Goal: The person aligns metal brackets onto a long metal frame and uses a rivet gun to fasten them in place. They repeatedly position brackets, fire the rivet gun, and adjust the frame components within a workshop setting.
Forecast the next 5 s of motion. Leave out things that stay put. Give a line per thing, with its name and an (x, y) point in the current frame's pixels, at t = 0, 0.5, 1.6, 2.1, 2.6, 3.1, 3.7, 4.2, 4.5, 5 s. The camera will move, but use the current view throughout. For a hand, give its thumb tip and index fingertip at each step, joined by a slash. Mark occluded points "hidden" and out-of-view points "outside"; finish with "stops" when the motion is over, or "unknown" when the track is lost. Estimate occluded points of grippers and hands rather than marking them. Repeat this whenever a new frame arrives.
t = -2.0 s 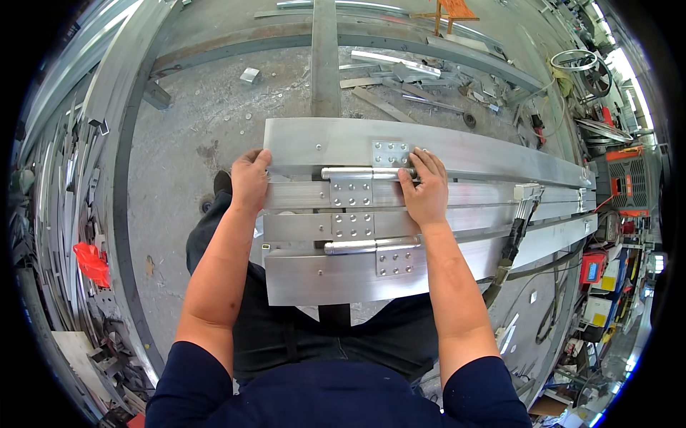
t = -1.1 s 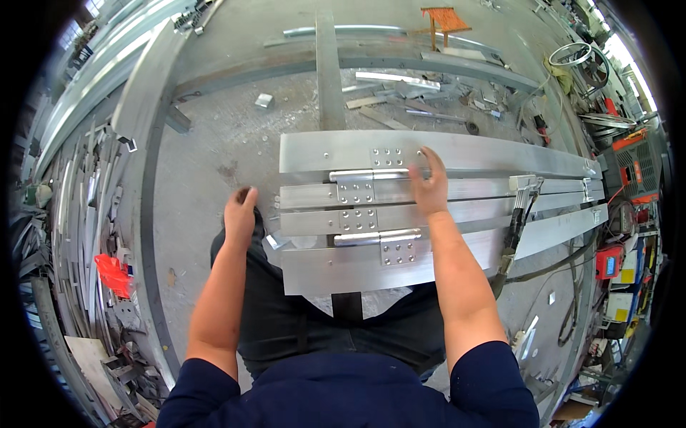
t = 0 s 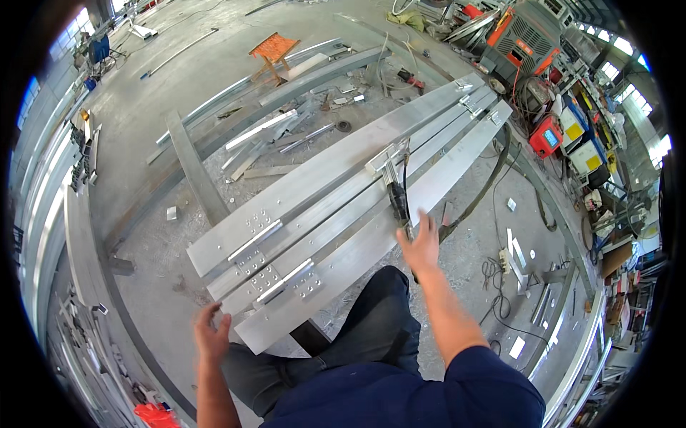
handheld welding gun: (391, 177) (414, 194) (591, 201) (530, 152) (514, 158) (517, 160) (515, 117) stops
six-hole hinge leaf with socket barrel: hidden (465, 98) (465, 98) (465, 98) (465, 98) (465, 98) (465, 98) (456, 90) (449, 89) (448, 90)
long wide aluminium beam: (348, 157) (348, 157) (348, 157) (348, 157) (348, 157) (348, 157) (348, 157) (348, 157) (348, 157) (407, 133)
left hand: (226, 317)/(218, 306) (276, 399)/(263, 391) (510, 144)/(497, 146) (495, 231)/(485, 242) (513, 194)/(504, 202) (505, 160)/(498, 165) (471, 126)/(466, 115) (474, 128)/(470, 120) stops
right hand: (399, 232)/(419, 210) (422, 245)/(422, 228) (599, 225)/(600, 222) (538, 174)/(541, 174) (524, 177)/(528, 173) (528, 176)/(530, 166) (489, 107)/(485, 99) (458, 93)/(455, 91) (450, 90)/(446, 85) (474, 80)/(475, 85)

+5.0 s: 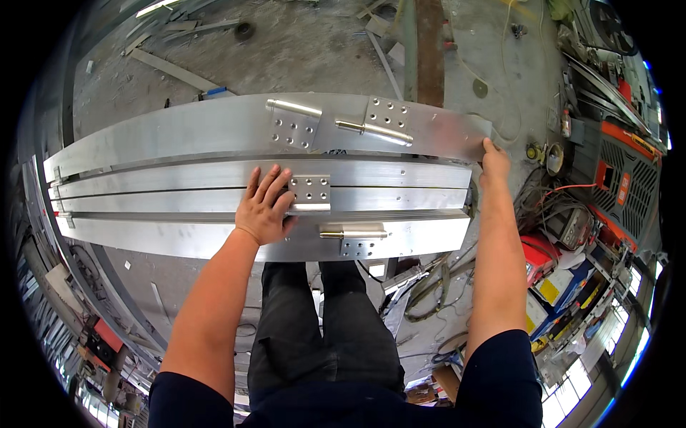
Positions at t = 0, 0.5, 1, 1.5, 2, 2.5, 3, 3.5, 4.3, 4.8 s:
six-hole hinge leaf with socket barrel: (310, 193) (308, 195) (307, 196) (259, 231) (258, 251) (247, 250) (265, 279) (240, 256) (251, 268) (272, 244)
left hand: (292, 215)/(289, 198) (290, 215)/(286, 198) (292, 218)/(293, 192) (267, 262)/(263, 211) (247, 287)/(283, 227) (215, 273)/(268, 241) (228, 304)/(287, 277) (216, 274)/(258, 238) (207, 288)/(271, 257) (274, 281)/(271, 228)
right hand: (484, 135)/(482, 140) (445, 161)/(448, 160) (328, 218)/(336, 207) (317, 243)/(321, 229) (258, 291)/(260, 227) (285, 295)/(287, 261) (312, 194)/(317, 183) (249, 312)/(249, 251) (284, 252)/(292, 204) (349, 209)/(355, 200)

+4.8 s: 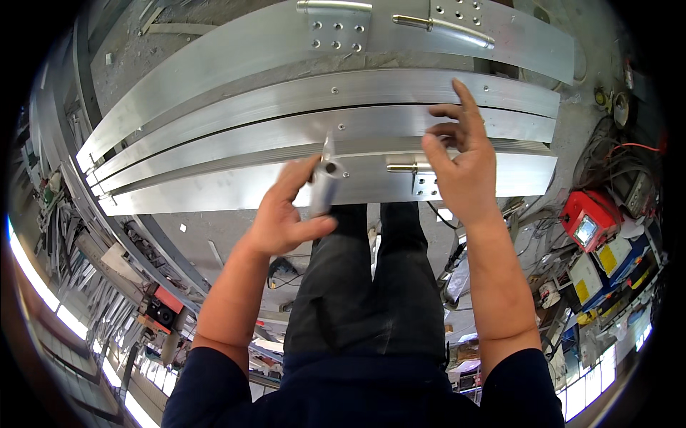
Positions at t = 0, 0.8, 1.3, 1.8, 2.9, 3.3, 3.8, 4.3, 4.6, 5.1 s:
six-hole hinge leaf with socket barrel: (326, 174) (286, 121) (362, 131) (365, 128) (373, 131) (376, 129) (374, 129) (367, 123) (364, 121) (376, 125)
left hand: (331, 226)/(326, 158) (305, 148)/(261, 107) (344, 156)/(342, 106) (349, 154)/(352, 101) (363, 155)/(363, 107) (369, 153)/(369, 108) (364, 154)/(359, 107) (360, 148)/(353, 101) (359, 146)/(355, 101) (355, 144)/(362, 101)
right hand: (427, 126)/(433, 115) (382, 125)/(367, 114) (455, 106)/(442, 110) (445, 113)/(441, 121) (399, 121)/(412, 125) (401, 119)/(414, 125) (399, 117)/(412, 121) (483, 169)/(481, 169) (492, 238)/(492, 238) (405, 149)/(411, 104)

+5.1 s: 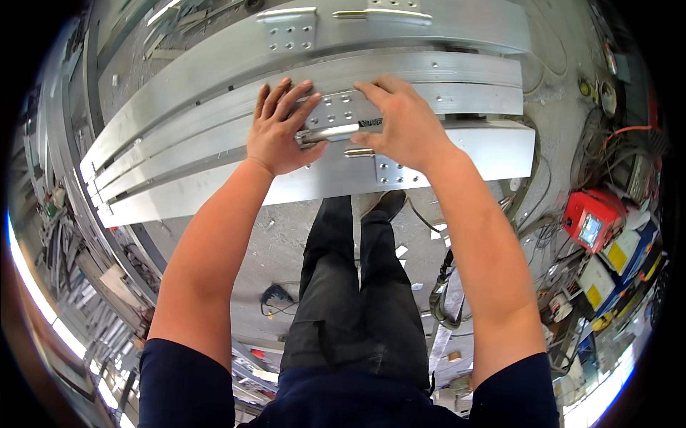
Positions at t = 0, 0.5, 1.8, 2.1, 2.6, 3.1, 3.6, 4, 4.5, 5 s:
handheld welding gun: (460, 230) (460, 230) (460, 230) (465, 227) (480, 259) (519, 202) (465, 148) (459, 143) (459, 142) (462, 148)
right hand: (361, 133)/(361, 89) (364, 133)/(351, 91) (479, 227)/(485, 226) (447, 249)/(471, 237) (462, 273)/(486, 261) (518, 248)/(499, 217) (467, 161)/(451, 169) (463, 157)/(447, 169) (460, 157)/(446, 167) (461, 163)/(448, 171)

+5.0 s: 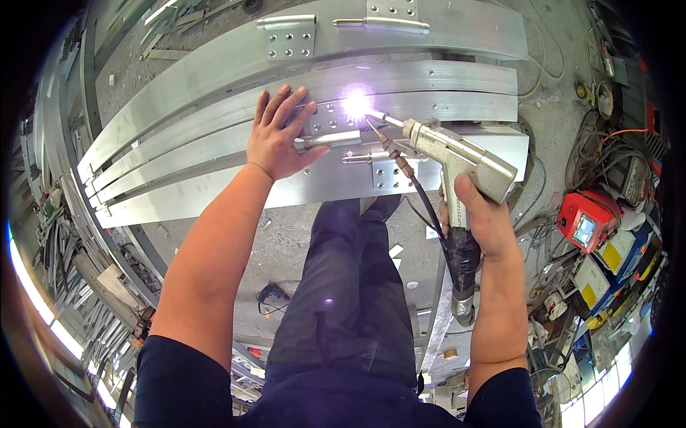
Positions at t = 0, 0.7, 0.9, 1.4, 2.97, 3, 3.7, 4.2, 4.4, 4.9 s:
handheld welding gun: (459, 160) (460, 170) (460, 173) (508, 221) (243, 190) (245, 189) (237, 178) (240, 181) (239, 184) (242, 192)
left hand: (321, 146)/(316, 105) (323, 146)/(316, 106) (321, 146)/(316, 104) (318, 145)/(312, 103) (339, 109)/(352, 83) (340, 109)/(353, 83) (340, 108)/(354, 83) (364, 88)/(371, 56) (323, 22)/outside (232, 105)/(204, 66)
right hand: (457, 174)/(445, 179) (460, 184)/(447, 190) (460, 188)/(447, 196) (495, 260)/(478, 230) (226, 224)/(259, 214) (227, 223)/(259, 213) (225, 210)/(247, 216) (230, 215)/(249, 218) (228, 216)/(250, 220) (230, 222)/(253, 224)

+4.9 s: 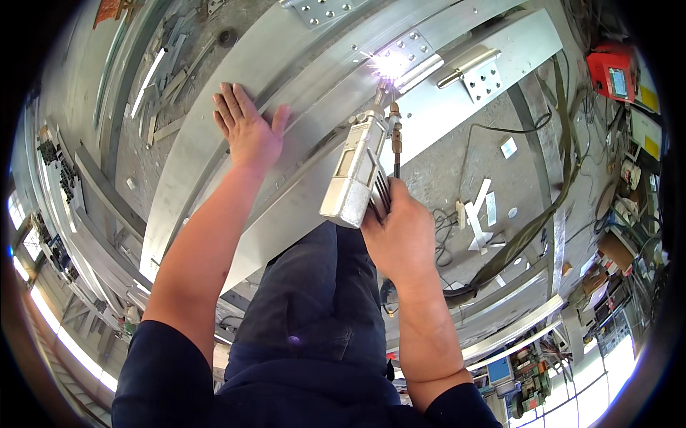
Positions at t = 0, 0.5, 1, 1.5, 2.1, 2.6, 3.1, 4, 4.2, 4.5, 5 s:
handheld welding gun: (358, 169) (417, 195) (535, 12) (512, 5) outside stops
left hand: (284, 106)/(233, 85) (287, 105)/(234, 86) (288, 115)/(236, 93) (297, 124)/(240, 95) (290, 128)/(238, 97) (291, 131)/(240, 97) (291, 130)/(239, 98) (304, 138)/(250, 110) (308, 141)/(253, 112) (313, 155)/(257, 125) outside
right hand: (359, 209)/(383, 198) (412, 234)/(429, 195) (533, 40)/(546, 38) (512, 29)/(527, 23) outside outside outside outside unknown

